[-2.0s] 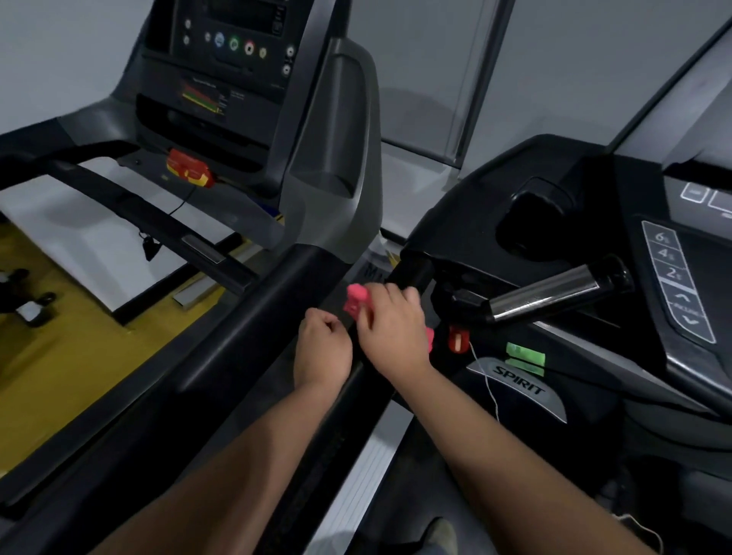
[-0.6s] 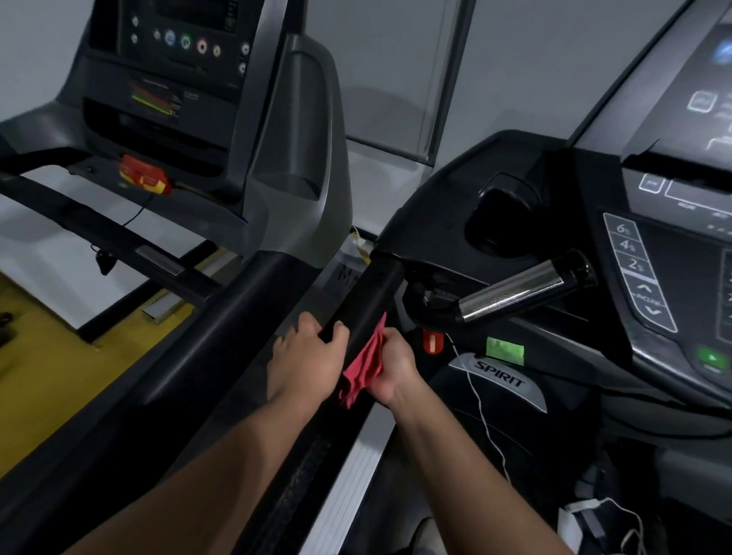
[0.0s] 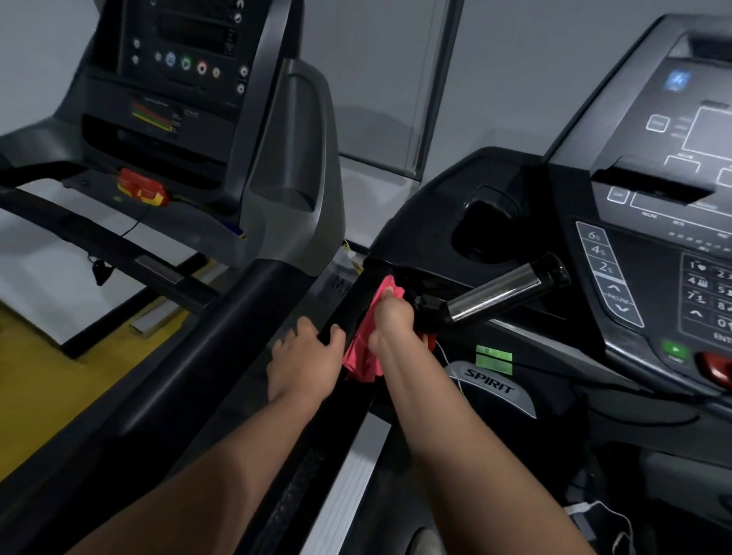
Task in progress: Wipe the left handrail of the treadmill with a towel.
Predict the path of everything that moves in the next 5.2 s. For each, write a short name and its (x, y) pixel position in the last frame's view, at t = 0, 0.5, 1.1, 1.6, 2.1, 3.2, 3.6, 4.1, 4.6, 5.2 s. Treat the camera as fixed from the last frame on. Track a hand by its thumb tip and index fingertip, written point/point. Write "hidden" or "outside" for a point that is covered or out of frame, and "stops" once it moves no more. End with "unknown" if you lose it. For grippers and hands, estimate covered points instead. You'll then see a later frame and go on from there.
pink towel: (368, 332) (380, 281) (381, 322) (370, 336) (346, 383) (354, 303) (363, 280) (387, 287) (367, 268) (326, 313)
left hand: (334, 323)/(316, 331) (333, 323)/(315, 331) (334, 322)/(317, 330) (332, 322)/(320, 332) (325, 319)/(318, 331) (318, 328)/(318, 325) (303, 336)/(310, 332) (308, 336)/(316, 336) (301, 339)/(311, 345) (308, 333)/(309, 324)
right hand: (385, 289)/(382, 291) (380, 284)/(383, 264) (378, 323)/(385, 311) (387, 293)/(366, 295) (358, 324)/(326, 330) (331, 307)/(349, 284) (338, 290)/(369, 262) (329, 295)/(340, 285) (319, 317)/(330, 310) (327, 309)/(325, 319)

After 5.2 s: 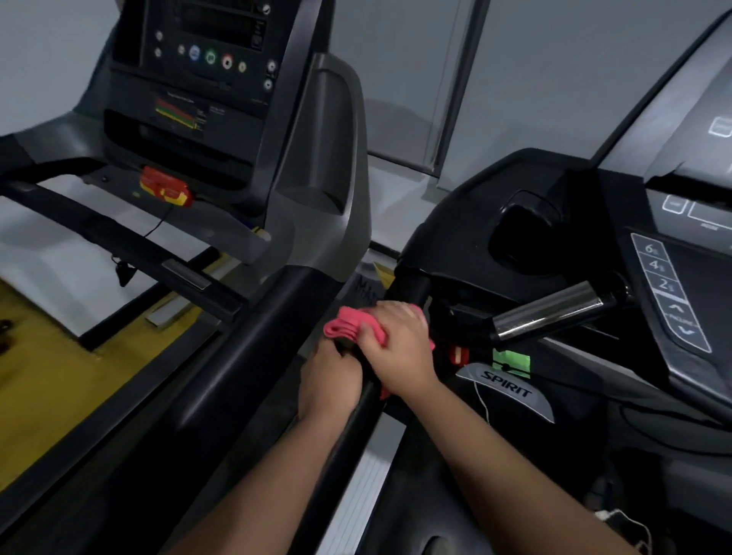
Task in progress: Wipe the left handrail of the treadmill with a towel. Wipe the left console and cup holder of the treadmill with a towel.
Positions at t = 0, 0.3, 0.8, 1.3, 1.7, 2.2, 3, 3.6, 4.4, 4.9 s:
pink towel: (361, 326) (398, 329) (413, 337) (410, 334) (392, 368) (361, 441) (379, 345) (357, 499) (527, 350) (662, 268)
left hand: (342, 345)/(340, 335) (339, 342)/(341, 345) (343, 331)/(341, 339) (340, 333)/(340, 342) (338, 336)/(341, 340) (340, 337)/(339, 336) (330, 351)/(338, 348) (336, 347)/(342, 352) (383, 351)/(361, 340) (383, 347)/(359, 338)
right hand: (365, 323)/(360, 332) (394, 335)/(413, 313) (425, 310)/(387, 316) (407, 301)/(372, 307) (388, 319)/(353, 339) (373, 369)/(340, 397) (367, 312)/(413, 322) (363, 428)/(337, 460) (525, 290)/(503, 315) (668, 214)/(654, 253)

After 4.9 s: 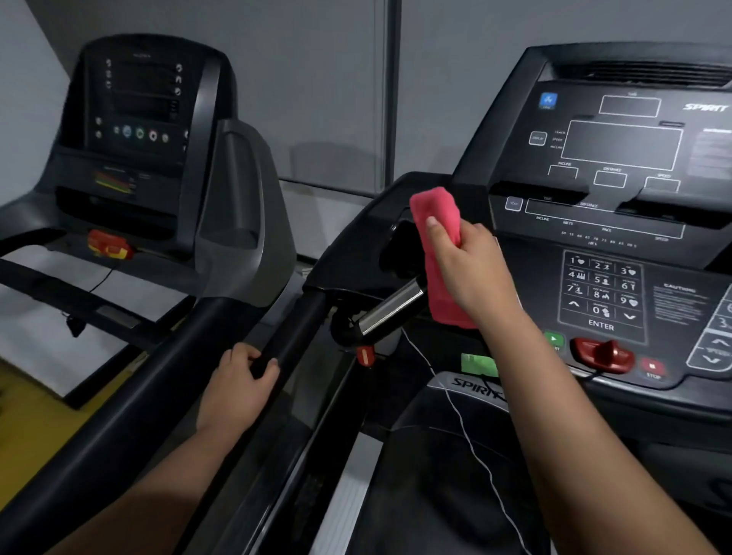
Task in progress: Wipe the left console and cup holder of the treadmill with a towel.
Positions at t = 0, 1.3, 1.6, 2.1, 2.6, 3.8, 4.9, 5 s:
pink towel: (441, 259) (430, 288) (430, 299) (452, 301) (412, 273) (426, 301) (407, 315) (408, 313)
left hand: (274, 356)/(258, 351) (323, 316)/(301, 311) stops
right hand: (433, 218)/(435, 248) (434, 255)/(437, 258) (420, 259)/(437, 262) (439, 258)/(433, 278) (412, 260)/(420, 266) (422, 267)/(426, 268) (418, 277)/(422, 278) (417, 274)/(420, 274)

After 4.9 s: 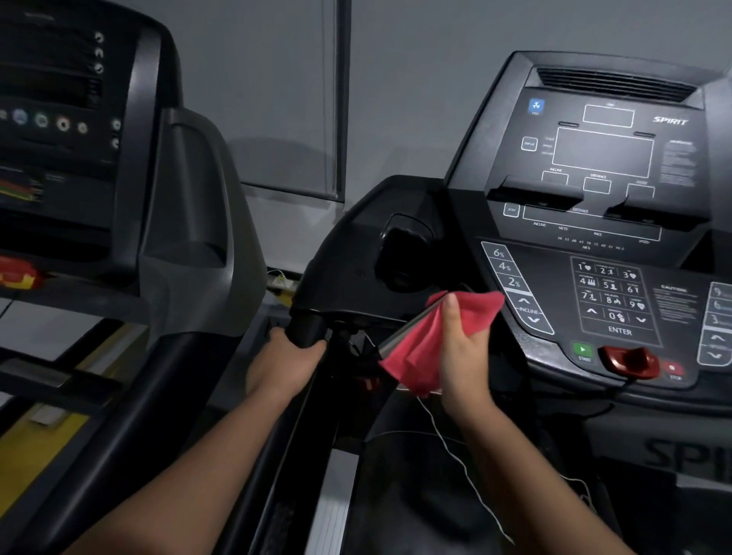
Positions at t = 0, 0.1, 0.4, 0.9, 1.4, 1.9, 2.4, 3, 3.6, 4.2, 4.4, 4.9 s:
pink towel: (435, 339) (437, 337) (431, 352) (431, 338) (419, 359) (443, 337) (456, 310) (445, 296) (428, 326) (384, 352) (371, 349) (398, 342)
left hand: (321, 339)/(291, 336) (322, 338)/(290, 336) (320, 338)/(288, 336) (321, 339)/(289, 338) (322, 338)/(290, 338) (320, 338)/(289, 336) (322, 340)/(290, 339) (324, 339)/(292, 336) (323, 338)/(289, 335) (313, 325)/(289, 335) stops
right hand: (446, 296)/(445, 295) (445, 293)/(446, 292) (431, 322)/(431, 319) (432, 300)/(430, 301) (417, 321)/(420, 324) (429, 302)/(459, 298) (403, 327)/(434, 309) (385, 317)/(402, 325) (374, 365)/(380, 349) (339, 368)/(358, 353) (326, 362)/(312, 330) (357, 366)/(347, 343)

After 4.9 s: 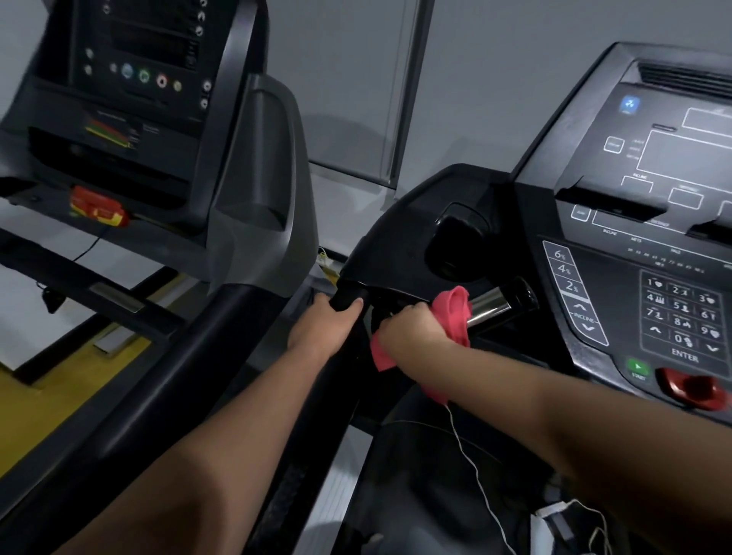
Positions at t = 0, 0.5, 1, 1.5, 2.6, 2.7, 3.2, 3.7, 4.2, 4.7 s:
pink towel: (440, 326) (480, 314) (425, 330) (426, 322) (490, 312) (480, 317) (415, 360) (509, 309) (413, 331) (427, 328)
right hand: (396, 341)/(389, 320) (422, 351)/(459, 316) (375, 329)/(374, 310) (384, 335)/(372, 313) (491, 278)/(523, 290) (466, 290)/(504, 302) (403, 333)/(417, 326) (464, 297)/(481, 275) (415, 363)/(402, 334) (409, 337)/(394, 312)

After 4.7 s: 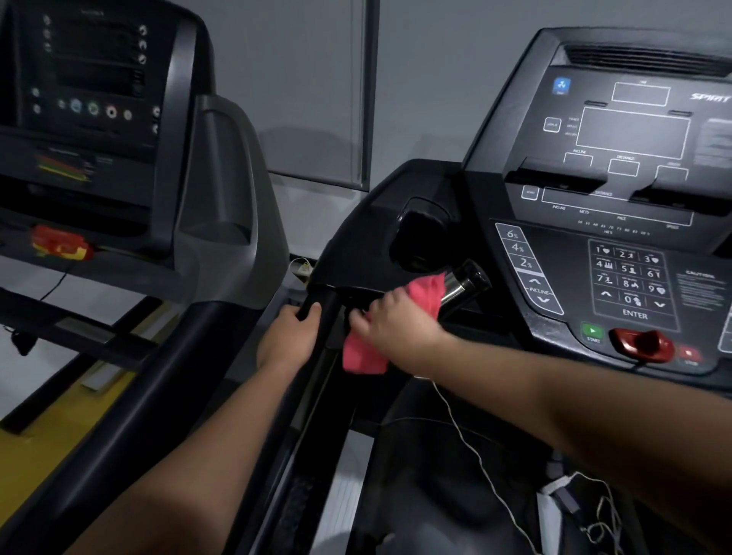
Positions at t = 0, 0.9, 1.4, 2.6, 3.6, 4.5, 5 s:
pink towel: (395, 320) (440, 213) (415, 194) (351, 251) (339, 275) (347, 260) (355, 245)
left hand: (315, 301)/(302, 309) (328, 265)/(322, 270) (430, 152)/(428, 151) (366, 250)/(350, 220) (362, 262)/(365, 242) (374, 247)/(369, 230) (376, 237)/(379, 219)
right hand: (377, 332)/(362, 309) (398, 185)/(414, 186) (419, 143)/(399, 151) (392, 229)/(392, 239) (413, 278)/(443, 280) (417, 252)/(430, 265) (424, 246)/(451, 263)

